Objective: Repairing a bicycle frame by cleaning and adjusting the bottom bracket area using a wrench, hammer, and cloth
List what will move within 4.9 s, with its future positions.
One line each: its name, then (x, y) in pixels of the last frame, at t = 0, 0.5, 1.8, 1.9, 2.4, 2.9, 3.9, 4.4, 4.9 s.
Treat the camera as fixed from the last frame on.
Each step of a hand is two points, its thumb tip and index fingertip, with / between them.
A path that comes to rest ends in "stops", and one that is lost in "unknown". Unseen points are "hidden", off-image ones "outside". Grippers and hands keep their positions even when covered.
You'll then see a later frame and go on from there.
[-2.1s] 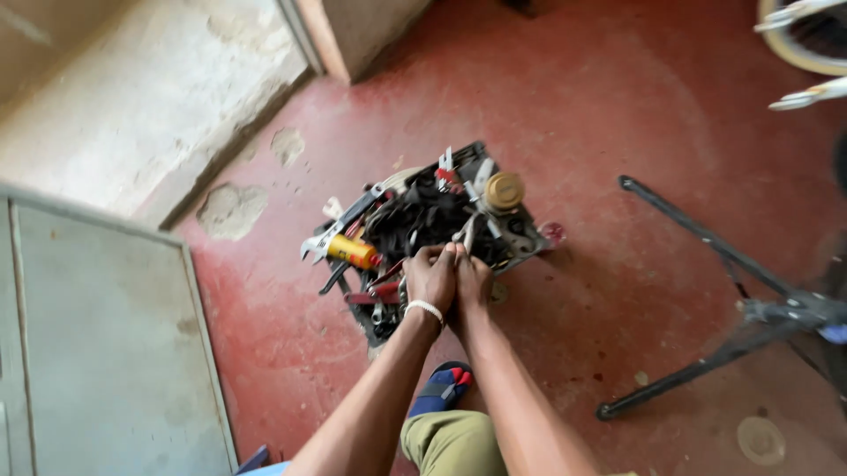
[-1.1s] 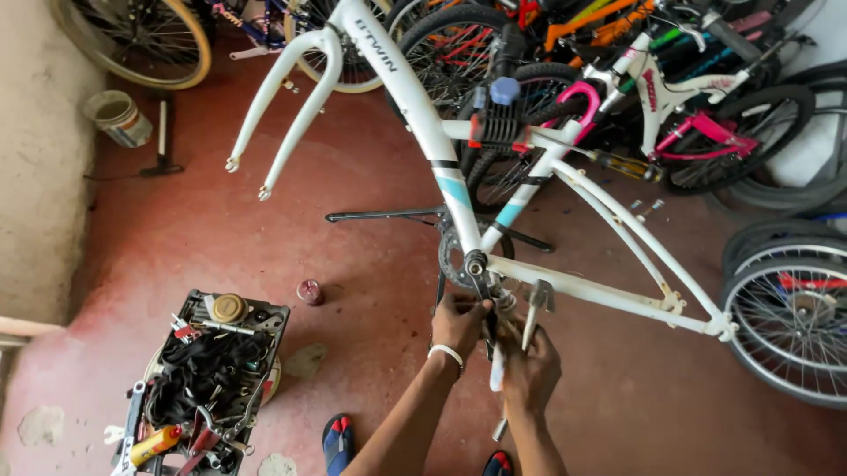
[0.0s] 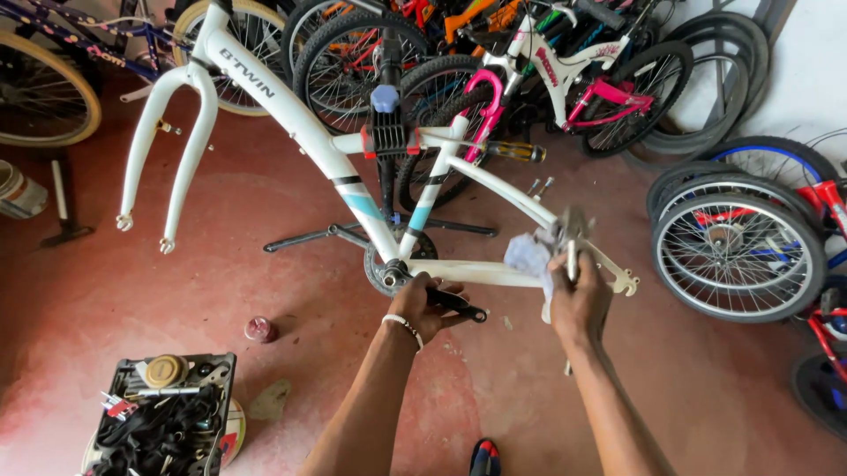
metal claw hammer: (572, 262) (585, 300) (434, 359) (442, 361) (453, 387) (446, 397) (431, 401) (393, 402) (431, 389)
dirty white cloth: (532, 258) (543, 272) (391, 420) (399, 414) (414, 417) stops
black bicycle crank arm: (443, 299) (448, 299) (400, 313) (399, 314) (389, 324) (381, 338) (346, 366) stops
black flat wrench: hidden hidden hidden hidden (407, 356) (397, 362) (398, 369) (393, 370) (388, 371)
left hand: (438, 281)/(439, 282) (436, 285)/(436, 280) (431, 332)/(436, 331) (435, 340)/(440, 337) (386, 338)/(420, 350) (401, 357)/(422, 359) (390, 356)/(407, 351) (388, 365)/(398, 356) (379, 354)/(400, 353)
right hand: (560, 256)/(566, 262) (569, 294)/(584, 288) (422, 358)/(421, 353) (432, 361)/(429, 363) (466, 364)/(440, 386) (448, 354)/(434, 382) (427, 350)/(416, 382) (391, 352)/(381, 386) (433, 337)/(423, 368)

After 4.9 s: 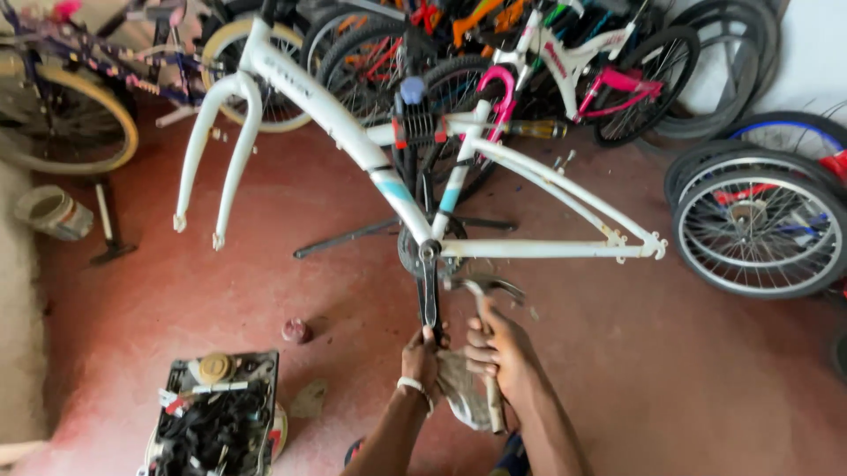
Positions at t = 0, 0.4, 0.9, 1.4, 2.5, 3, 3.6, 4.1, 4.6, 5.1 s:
metal claw hammer: (487, 337) (461, 328) (467, 326) (514, 329) (453, 326) (505, 234) (441, 251) (392, 311) (413, 325) (432, 317)
dirty white cloth: (463, 386) (473, 396) (460, 383) (442, 411) (442, 396) (431, 393) (415, 361) (452, 373) (429, 342) (443, 347)
black bicycle crank arm: (430, 291) (430, 291) (430, 291) (430, 280) (420, 281) (420, 274) (419, 284) (424, 276) (424, 261) (425, 258)
black flat wrench: (439, 333) (438, 326) (436, 318) (437, 304) (429, 302) (432, 310) (434, 306) (435, 302) (438, 297) (453, 284)
left hand: (430, 320)/(449, 319) (442, 321)/(455, 319) (433, 324)/(445, 321) (443, 307)/(434, 320) (424, 309)/(418, 328) (421, 305)/(421, 318) (428, 285)/(414, 291) (384, 312)/(408, 295) (427, 281)/(418, 294) (441, 289)/(441, 299)
right hand: (485, 290)/(478, 319) (468, 289)/(454, 317) (458, 281)/(454, 315) (520, 291)/(507, 314) (456, 278)/(445, 307) (495, 229)/(493, 233) (429, 248)/(429, 251) (389, 308)/(388, 296) (438, 297)/(438, 305) (469, 286)/(457, 299)

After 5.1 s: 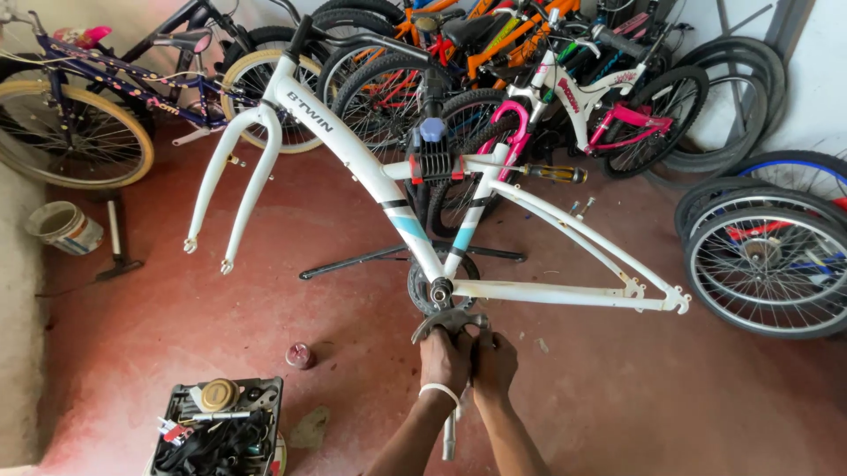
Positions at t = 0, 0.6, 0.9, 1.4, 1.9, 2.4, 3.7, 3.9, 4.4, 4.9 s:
metal claw hammer: (450, 368) (454, 387) (457, 373) (450, 363) (446, 399) (445, 376) (422, 380) (418, 369) (433, 353) (452, 345)
dirty white cloth: (462, 401) (473, 381) (479, 368) (483, 360) (473, 385) (474, 369) (440, 370) (443, 363) (458, 354) (475, 353)
black bicycle crank arm: (443, 304) (442, 319) (448, 323) (443, 333) (444, 347) (440, 339) (462, 331) (460, 332) (474, 313) (480, 298)
black flat wrench: (472, 332) (486, 356) (495, 338) (489, 329) (488, 353) (483, 329) (491, 343) (480, 351) (489, 317) (498, 312)
left hand: (460, 338)/(460, 348) (472, 344)/(464, 341) (455, 339)/(465, 341) (433, 320)/(468, 342) (446, 347)/(463, 350) (419, 324)/(460, 345) (417, 321)/(428, 318) (428, 297)/(426, 309) (446, 294)/(452, 298) (450, 289)/(452, 297)
right hand: (488, 334)/(476, 347) (528, 351)/(507, 361) (551, 349)/(529, 364) (553, 325)/(542, 339) (518, 340)/(509, 352) (530, 340)/(523, 351) (508, 322)/(500, 334) (488, 335)/(485, 343) (491, 335)/(489, 321) (480, 323)/(476, 313)

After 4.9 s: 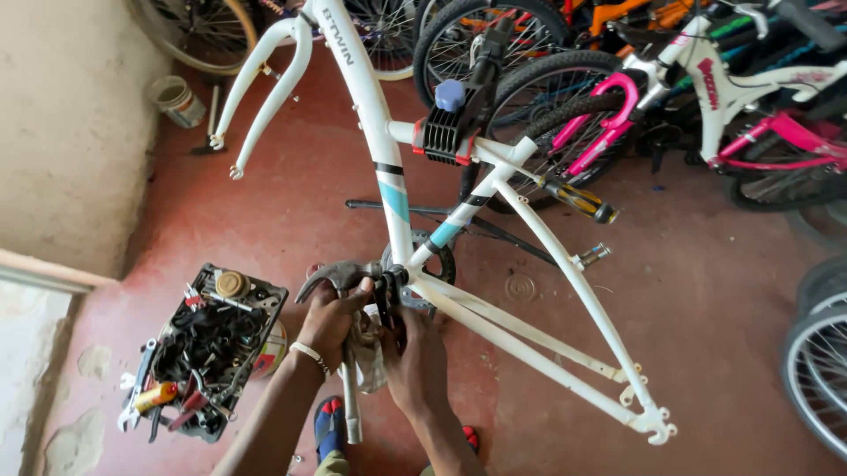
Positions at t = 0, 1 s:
black bicycle crank arm: (385, 301) (382, 327)
right hand: (383, 326)/(386, 314) (399, 332)/(400, 300)

